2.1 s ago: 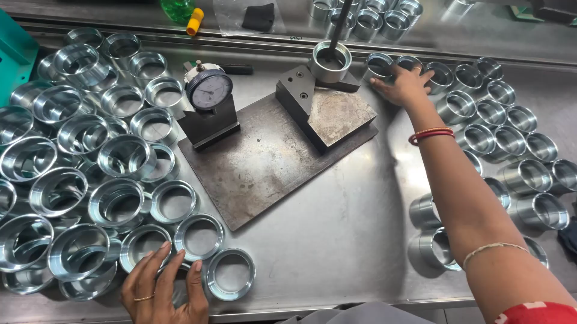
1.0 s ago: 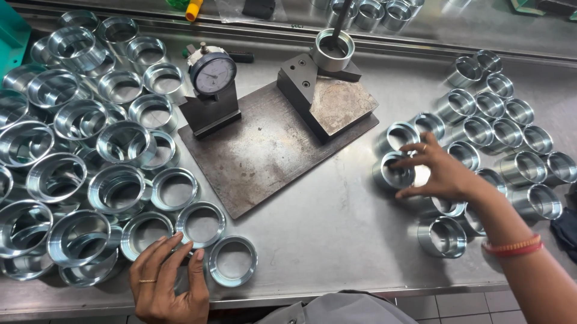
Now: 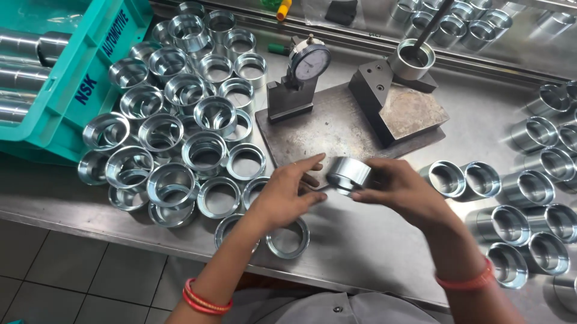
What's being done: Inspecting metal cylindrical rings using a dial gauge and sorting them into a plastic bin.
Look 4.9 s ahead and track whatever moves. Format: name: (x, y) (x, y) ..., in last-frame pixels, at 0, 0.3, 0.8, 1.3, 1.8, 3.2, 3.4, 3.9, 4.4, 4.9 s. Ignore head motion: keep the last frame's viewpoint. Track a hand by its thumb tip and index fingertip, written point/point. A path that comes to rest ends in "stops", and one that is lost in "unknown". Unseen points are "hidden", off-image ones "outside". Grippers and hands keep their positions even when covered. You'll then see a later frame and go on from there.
shiny steel ring: (348, 173) (284, 130) (274, 112) (281, 103) (288, 98) (290, 98) (291, 99) (290, 137) (208, 209) (210, 198)
shiny steel ring: (444, 179) (444, 179) (444, 179) (444, 179) (444, 179) (444, 179) (444, 179) (444, 179) (444, 179) (423, 187)
left hand: (324, 198)/(324, 157) (273, 146)/(270, 133) (263, 129)/(254, 108) (277, 120)/(256, 87) (285, 112)/(258, 76) (290, 111)/(257, 74) (291, 112)/(257, 76) (270, 126)/(237, 97) (184, 179)/(162, 163) (239, 174)/(223, 157)
right hand: (354, 199)/(351, 184) (301, 139)/(297, 118) (290, 118)/(289, 114) (295, 115)/(292, 114) (296, 113)/(293, 112) (304, 106)/(306, 92) (301, 106)/(305, 93) (308, 130)/(310, 125) (226, 197)/(233, 193) (411, 184)/(425, 179)

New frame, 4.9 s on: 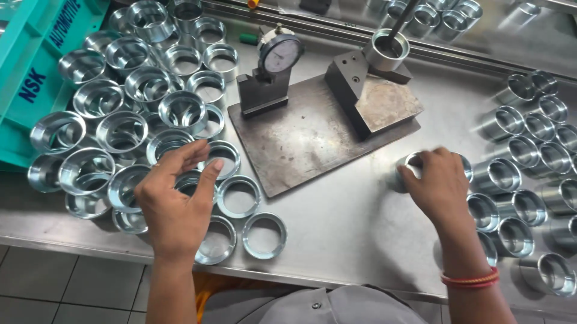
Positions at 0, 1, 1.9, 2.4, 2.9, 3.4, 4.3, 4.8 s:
shiny steel ring: (411, 171) (248, 106) (255, 91) (262, 87) (263, 86) (268, 110) (183, 159) (183, 159)
shiny steel ring: (460, 169) (460, 169) (460, 169) (460, 169) (460, 169) (460, 169) (460, 169) (373, 191)
left hand: (220, 160)/(203, 142) (237, 122)/(229, 104) (251, 108)/(224, 64) (263, 101)/(229, 73) (269, 101)/(231, 77) (240, 95)/(200, 68) (216, 166)/(200, 144) (266, 177)/(259, 153)
right hand: (399, 169)/(413, 163) (267, 117)/(263, 100) (271, 101)/(270, 98) (275, 101)/(276, 96) (283, 96)/(284, 89) (289, 102)/(289, 96) (386, 143)/(384, 136) (375, 201)/(379, 194)

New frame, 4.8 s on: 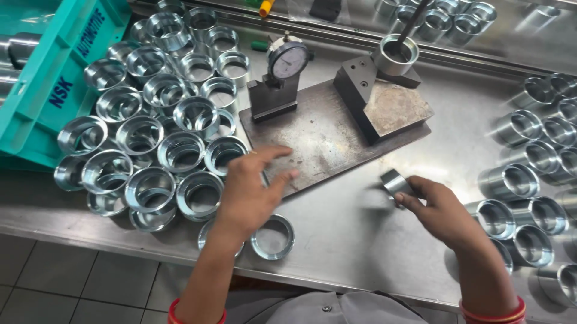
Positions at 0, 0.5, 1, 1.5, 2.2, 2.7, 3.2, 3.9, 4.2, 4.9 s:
shiny steel ring: (398, 185) (274, 122) (257, 101) (264, 94) (273, 90) (275, 90) (275, 91) (392, 195) (420, 216) (430, 225)
left hand: (296, 170)/(289, 148) (264, 144)/(261, 125) (245, 120)/(238, 97) (263, 109)/(244, 72) (273, 103)/(250, 74) (278, 101)/(249, 75) (282, 102)/(250, 79) (267, 202)/(248, 186) (283, 206)/(253, 185) (279, 202)/(258, 184)
right hand: (399, 195)/(403, 190) (293, 131)/(289, 114) (276, 110)/(276, 106) (283, 108)/(283, 105) (286, 105)/(286, 105) (288, 105)/(290, 104) (289, 100)/(293, 85) (380, 197)/(388, 191) (403, 218)/(420, 207) (394, 235)/(404, 222)

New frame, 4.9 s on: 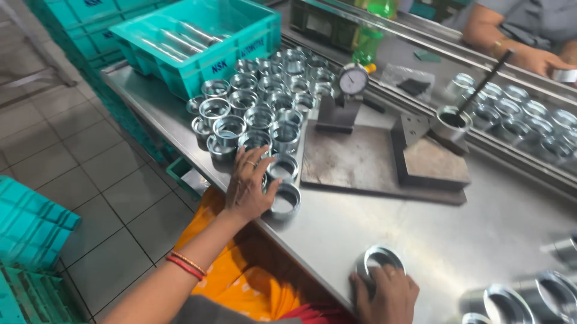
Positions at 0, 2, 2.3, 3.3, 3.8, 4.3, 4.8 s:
shiny steel ring: (380, 266) (443, 313) (431, 287) (283, 140) (295, 161) (310, 103) (255, 75)
shiny steel ring: hidden hidden hidden (223, 57) (224, 37) hidden hidden
left hand: (278, 179)/(272, 158) (272, 189)/(280, 168) (252, 146)/(256, 132) (220, 71)/(236, 62) (233, 39)/(237, 36) (233, 59)/(235, 57) (225, 50)/(240, 39)
right hand: (355, 277)/(369, 272) (446, 315)/(463, 310) (420, 289)/(429, 297) (259, 145)/(280, 136) (286, 162)/(321, 156) (304, 103)/(332, 91) (256, 67)/(265, 73)

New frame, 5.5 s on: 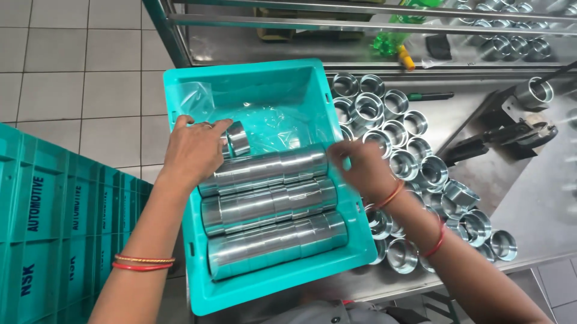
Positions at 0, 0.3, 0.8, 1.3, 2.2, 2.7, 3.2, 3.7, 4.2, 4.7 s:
shiny steel ring: (368, 109) (363, 106) (386, 136) (380, 132) (261, 135) (265, 143) (265, 143) (265, 143) hidden hidden
shiny steel ring: hidden hidden hidden hidden hidden (433, 170) (419, 172) (422, 157) (287, 126) (293, 139)
shiny steel ring: hidden hidden hidden hidden hidden (393, 190) (384, 188) (409, 185) (241, 139) (297, 110)
left hand: (223, 143)/(228, 126) (242, 148)/(224, 129) (235, 151)/(224, 128) (242, 149)/(230, 132) (244, 142)/(247, 121) (341, 180)/(349, 169) (374, 203)/(375, 205) (393, 191)/(396, 179) (243, 136)/(238, 129) (300, 102)/(291, 101)
right hand: (337, 162)/(332, 148) (351, 122)/(356, 97) (370, 150)/(374, 122) (376, 132)/(385, 104) (300, 146)/(301, 127) (427, 189)/(429, 163) (416, 188)/(407, 161) (412, 172)/(420, 134) (284, 136)/(295, 101) (324, 139)/(322, 107)

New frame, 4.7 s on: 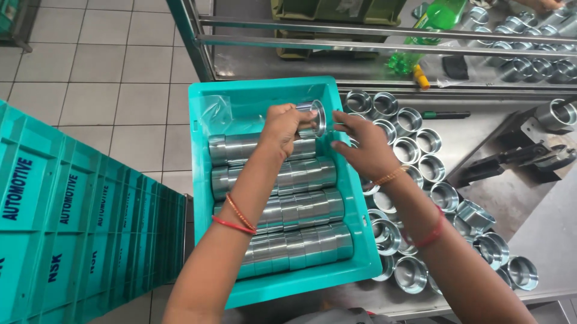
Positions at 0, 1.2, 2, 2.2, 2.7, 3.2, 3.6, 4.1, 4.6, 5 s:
shiny steel ring: (309, 119) (321, 141) (324, 149) (324, 149) (324, 149) (324, 149) hidden hidden hidden hidden
shiny steel ring: hidden (427, 222) (403, 198) (323, 121) (301, 120) (309, 119) stops
shiny steel ring: hidden hidden hidden hidden hidden hidden (463, 259) (454, 268) (487, 283) (293, 119)
stack of shiny steel rings: hidden hidden hidden hidden hidden hidden (512, 277) (513, 273) (520, 280) (496, 261)
left hand: (313, 112)/(304, 111) (328, 136)/(312, 135) (290, 228)/(274, 229) (286, 276)/(272, 271) (281, 273)/(270, 271) (326, 277)/(320, 271) (457, 296)/(475, 288) (457, 293)/(477, 279) (474, 299)/(493, 264) (284, 129)/(297, 97)
right hand: (334, 146)/(333, 117) (420, 241)/(421, 215) (399, 216)/(393, 161) (323, 135)/(319, 94) (303, 122)/(290, 109) (425, 173)/(422, 157) (505, 288)/(521, 260) (489, 289)/(502, 251) (509, 294)/(526, 250) (492, 282)/(511, 225)

